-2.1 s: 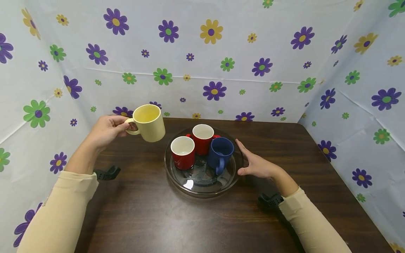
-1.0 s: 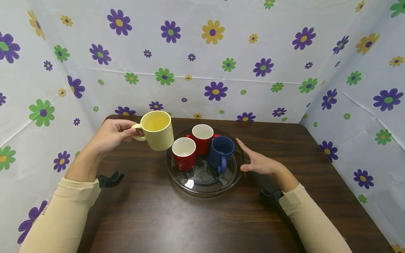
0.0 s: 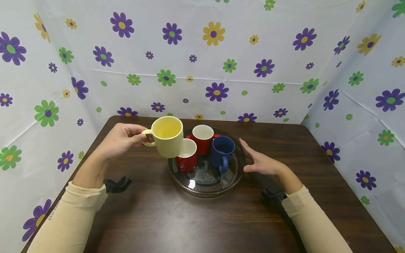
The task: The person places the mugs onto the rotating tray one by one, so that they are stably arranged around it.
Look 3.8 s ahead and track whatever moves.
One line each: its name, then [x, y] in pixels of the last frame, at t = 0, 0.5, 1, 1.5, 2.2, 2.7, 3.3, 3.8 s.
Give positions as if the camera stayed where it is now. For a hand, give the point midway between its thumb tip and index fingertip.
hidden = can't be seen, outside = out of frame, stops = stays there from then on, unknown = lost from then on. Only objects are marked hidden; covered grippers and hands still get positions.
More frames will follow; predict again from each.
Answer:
yellow mug: [168, 136] [177, 141] [184, 143] [192, 146] [203, 155] [209, 157] [210, 163] [211, 164]
left hand: [148, 137] [156, 141] [163, 143] [172, 145] [183, 154] [189, 158] [193, 164] [194, 166]

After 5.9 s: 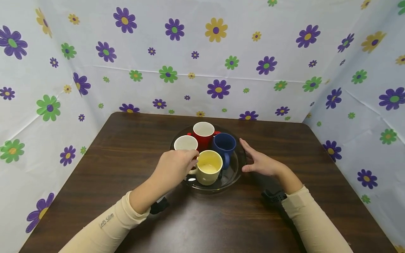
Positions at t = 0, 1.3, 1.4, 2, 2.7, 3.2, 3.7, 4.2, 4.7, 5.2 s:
left hand: [197, 162] [212, 164] [212, 163] [212, 161] [206, 159] [201, 155] [201, 155] [172, 143] [174, 152] [174, 155]

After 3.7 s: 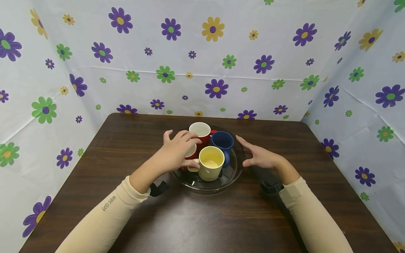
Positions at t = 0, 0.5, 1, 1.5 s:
left hand: [199, 155] [170, 143] [172, 153] [172, 156]

